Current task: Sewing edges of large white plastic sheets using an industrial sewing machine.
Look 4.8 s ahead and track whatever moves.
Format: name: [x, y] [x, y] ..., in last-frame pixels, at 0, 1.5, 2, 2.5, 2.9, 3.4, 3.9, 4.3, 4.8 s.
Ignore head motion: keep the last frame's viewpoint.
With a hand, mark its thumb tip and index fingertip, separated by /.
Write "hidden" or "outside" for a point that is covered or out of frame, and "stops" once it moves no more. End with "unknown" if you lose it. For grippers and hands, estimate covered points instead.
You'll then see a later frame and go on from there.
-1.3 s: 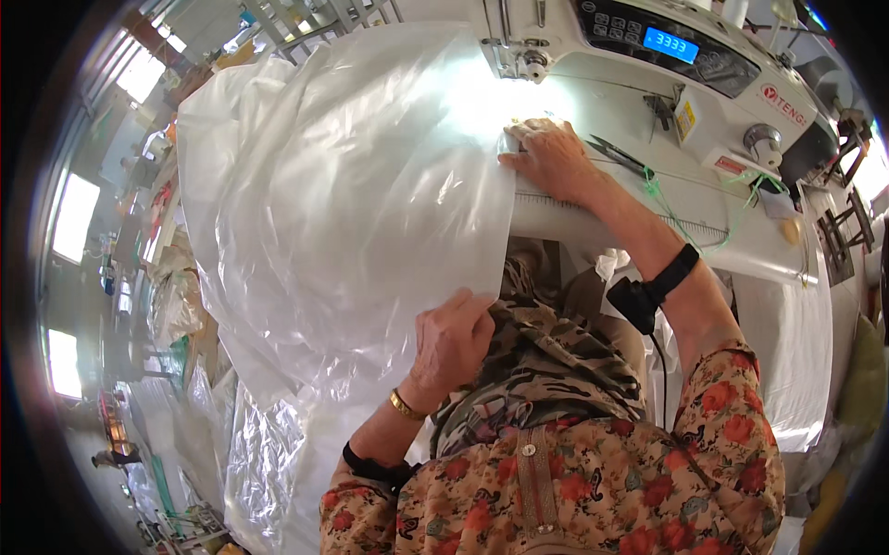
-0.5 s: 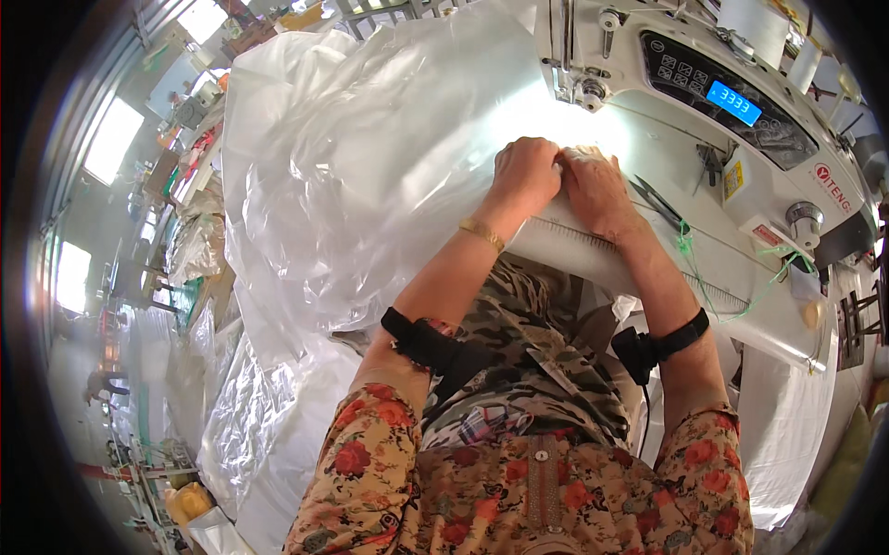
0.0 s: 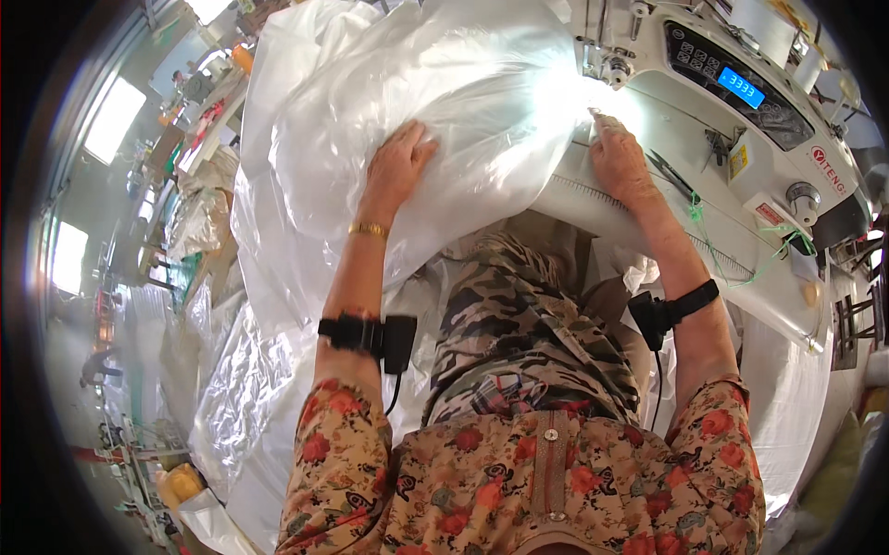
large white plastic sheet with translucent liner: [396, 146] [388, 201] [390, 206] [383, 212] [385, 215] [404, 233] [403, 203] [398, 209] [391, 221]
left hand: [430, 145]/[417, 123] [450, 137]/[437, 121] [445, 136]/[433, 119] [442, 135]/[433, 118] [444, 134]/[436, 117] [439, 137]/[434, 117] [514, 261]/[507, 239] [485, 290]/[482, 285] [510, 310]/[505, 309]
right hand: [596, 139]/[592, 114] [505, 274]/[498, 254] [442, 304]/[443, 291] [495, 271]/[488, 257] [448, 285]/[440, 274] [507, 397]/[497, 387] [518, 351]/[524, 347] [526, 287]/[544, 292] [515, 326]/[525, 331]

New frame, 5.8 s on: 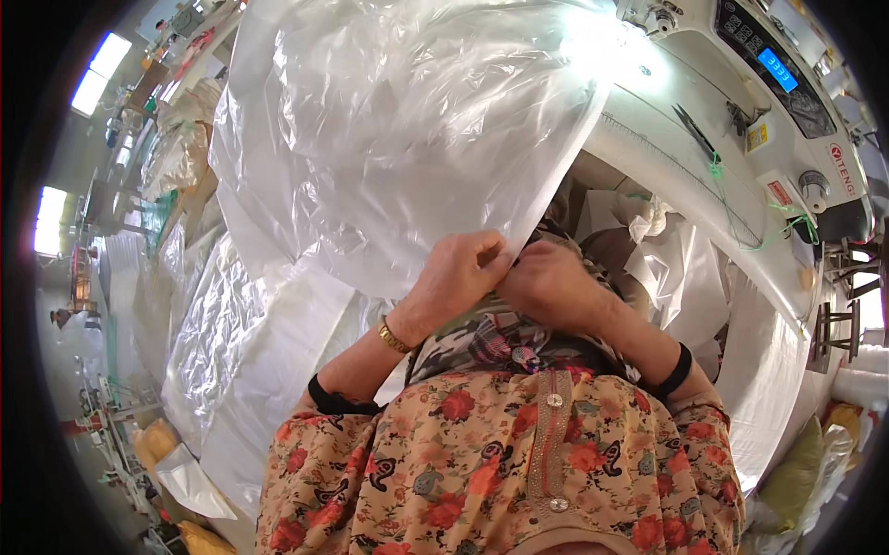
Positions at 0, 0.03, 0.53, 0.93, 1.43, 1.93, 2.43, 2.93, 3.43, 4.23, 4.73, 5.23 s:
large white plastic sheet with translucent liner: [389, 146] [392, 143] [390, 137] [397, 162] [402, 163] [400, 111] [417, 70] [413, 56] [396, 52] [383, 63] [387, 62] [392, 54]
black thread snips with green string: [696, 133] [696, 133] [696, 133] [696, 133] [696, 133] [696, 133] [696, 133] [696, 133] [696, 133] [696, 133] [681, 116] [621, 61]
left hand: [512, 262]/[495, 260] [509, 263]/[492, 261] [492, 274]/[489, 269] [499, 283]/[500, 278] [475, 302]/[495, 251] [531, 289]/[541, 276] [539, 227]/[548, 212] [573, 134]/[570, 130] [584, 87]/[581, 88] [561, 39]/[559, 43] [553, 45]/[554, 41] [560, 46]/[561, 42]
right hand: [514, 284]/[517, 276] [519, 275]/[521, 268] [455, 238]/[446, 215] [622, 102]/[609, 93] [604, 71]/[595, 64] [606, 86]/[614, 73] [598, 94]/[610, 70] [593, 93]/[606, 72] [607, 100]/[605, 94] [630, 95]/[636, 71] [683, 134]/[690, 126] [615, 79]/[626, 88]

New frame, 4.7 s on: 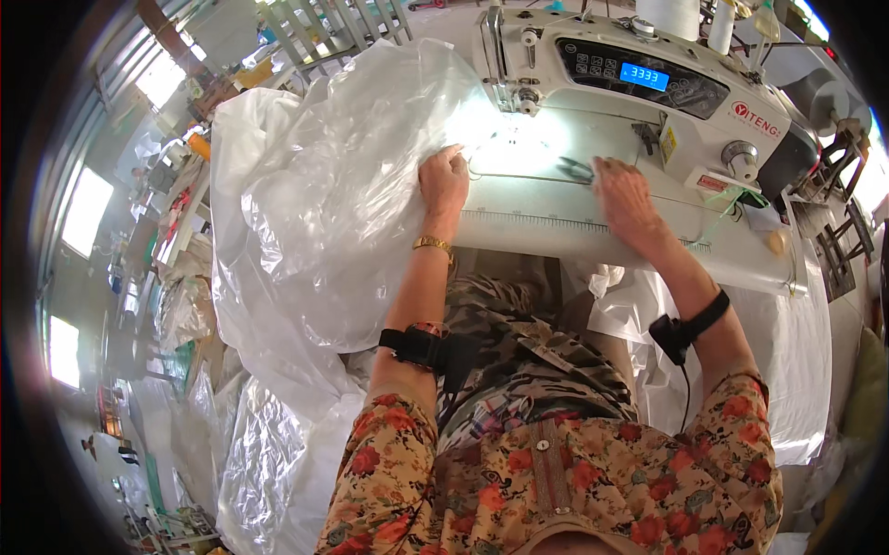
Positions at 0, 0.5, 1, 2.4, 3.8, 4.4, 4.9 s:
large white plastic sheet with translucent liner: [333, 222] [334, 216] [329, 226] [322, 273] [293, 419] [265, 395] [277, 410]
black thread snips with green string: [583, 172] [516, 147] [511, 147] [596, 170] stops
left hand: [458, 156]/[460, 149] [462, 156]/[465, 150] [461, 158]/[463, 150] [343, 356]/[306, 358] [288, 454]/[265, 411] unknown
right hand: [597, 182]/[601, 171] [522, 161]/[536, 164] [515, 160]/[529, 155] [469, 173]/[470, 155] [311, 328]/[299, 281] [335, 299]/[345, 302] [339, 341]/[384, 357]

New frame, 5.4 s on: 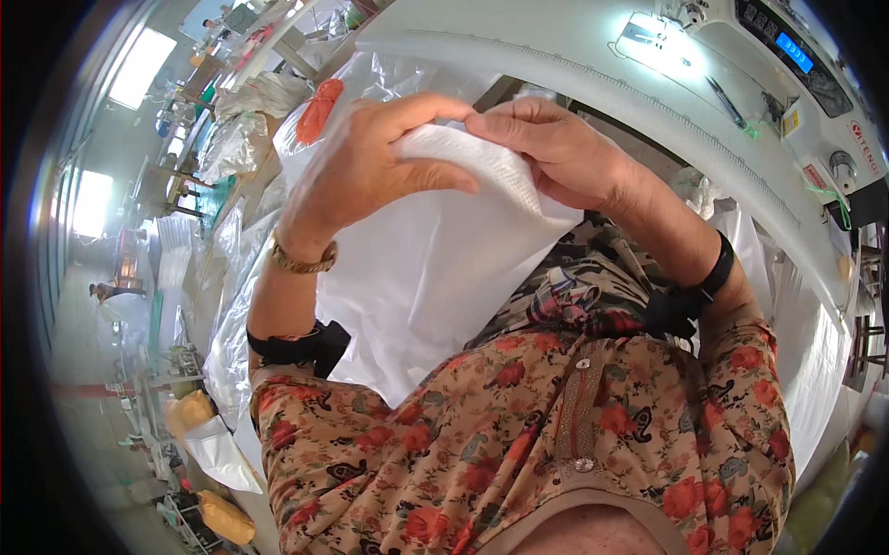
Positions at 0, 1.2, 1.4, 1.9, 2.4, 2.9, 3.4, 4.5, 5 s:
large white plastic sheet with translucent liner: [417, 257] [440, 241] [441, 221] [438, 190] [391, 179] [477, 198] [507, 144] [508, 146] [496, 132]
white woven plastic panel: [806, 361] [806, 361] [806, 361] [806, 361] [806, 361] [806, 361] [806, 361] [829, 370] [807, 256]
left hand: [475, 191]/[470, 124] [441, 232]/[439, 127] [415, 201]/[412, 114] [305, 100]/[299, 74] [211, 27]/[211, 27] outside [627, 244]/[623, 221] [624, 215]/[596, 203] [652, 287]/[683, 231]
right hand: [474, 115]/[462, 152] [453, 165]/[438, 149] [494, 139]/[480, 131] [606, 111]/[613, 104] [640, 181]/[637, 171] [706, 236]/[700, 225] [694, 243]/[698, 242] unknown

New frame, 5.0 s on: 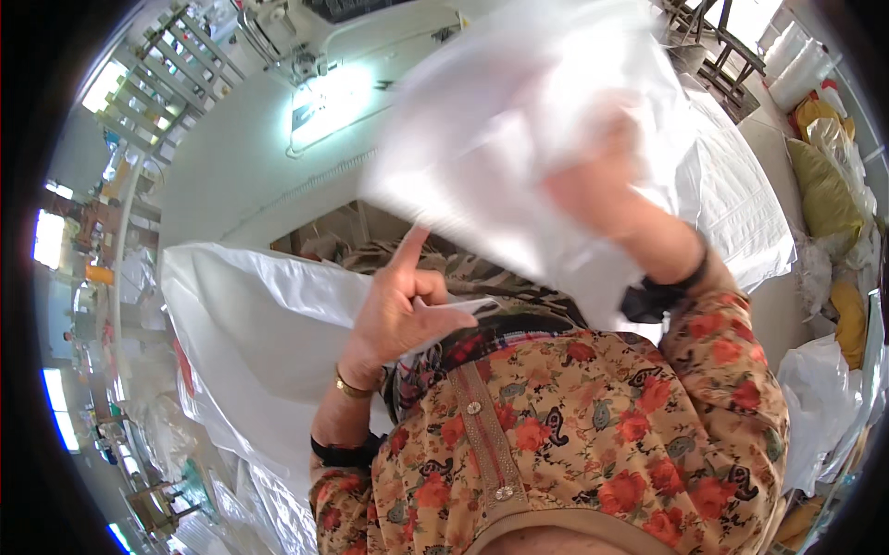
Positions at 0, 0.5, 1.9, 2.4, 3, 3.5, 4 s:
large white plastic sheet with translucent liner: [250, 347] [248, 354] [321, 414] [322, 390] [324, 398] [319, 432] [309, 401]
white woven plastic panel: [535, 146] [416, 102] [336, 286] [338, 214] [347, 232] [274, 211] [295, 229]
left hand: [459, 312]/[443, 241] [429, 302]/[414, 255] [220, 337]/[230, 319] [185, 281]/[196, 271] [171, 285]/[182, 279] [120, 316]/[129, 326] [168, 296]/[171, 307]
right hand: [526, 116]/[492, 94] [352, 307]/[296, 266] [498, 168]/[500, 162] [573, 190]/[581, 196] [489, 135]/[493, 120] [528, 125]/[534, 136] [503, 164]/[489, 153]

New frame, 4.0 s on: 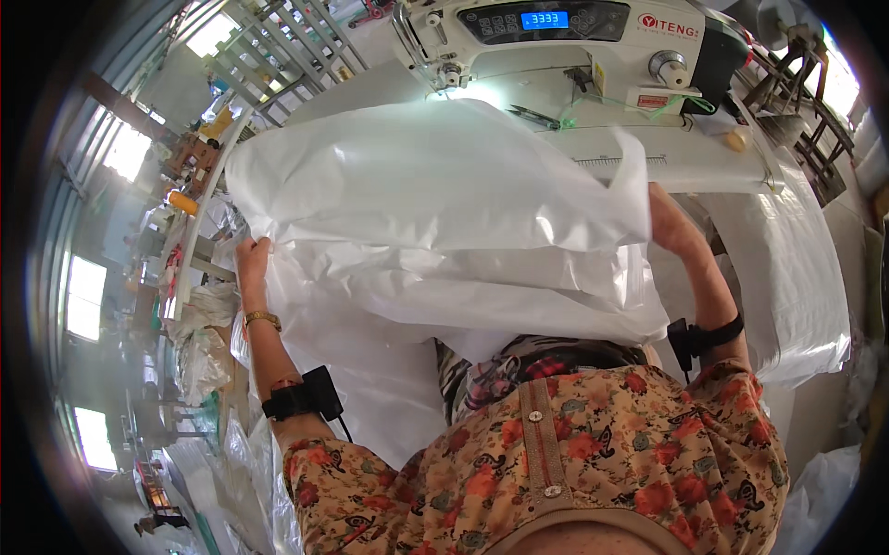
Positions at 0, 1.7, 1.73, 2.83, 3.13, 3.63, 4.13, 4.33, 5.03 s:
large white plastic sheet with translucent liner: [368, 375] [376, 400] [375, 399] [347, 336] [342, 322] [355, 312] [350, 322] [354, 334] [346, 361]
white woven plastic panel: [444, 222] [419, 232] [413, 230] [404, 239] [371, 191] [363, 195] [355, 203] [354, 205] [336, 225]
left hand: [263, 239]/[262, 249] [232, 290]/[228, 301] [233, 287]/[228, 300] [287, 161]/[279, 156] [456, 152]/[448, 160] [452, 158]/[449, 163] [461, 169]/[458, 174] [478, 181]/[472, 181] [470, 187]/[464, 186]
right hand: [615, 212]/[604, 199] [549, 167]/[557, 151] [532, 163]/[536, 144] [451, 226]/[447, 176] [488, 243]/[474, 227] [480, 153]/[485, 140] [498, 156]/[500, 141] [489, 166]/[489, 155] [479, 193]/[476, 187]

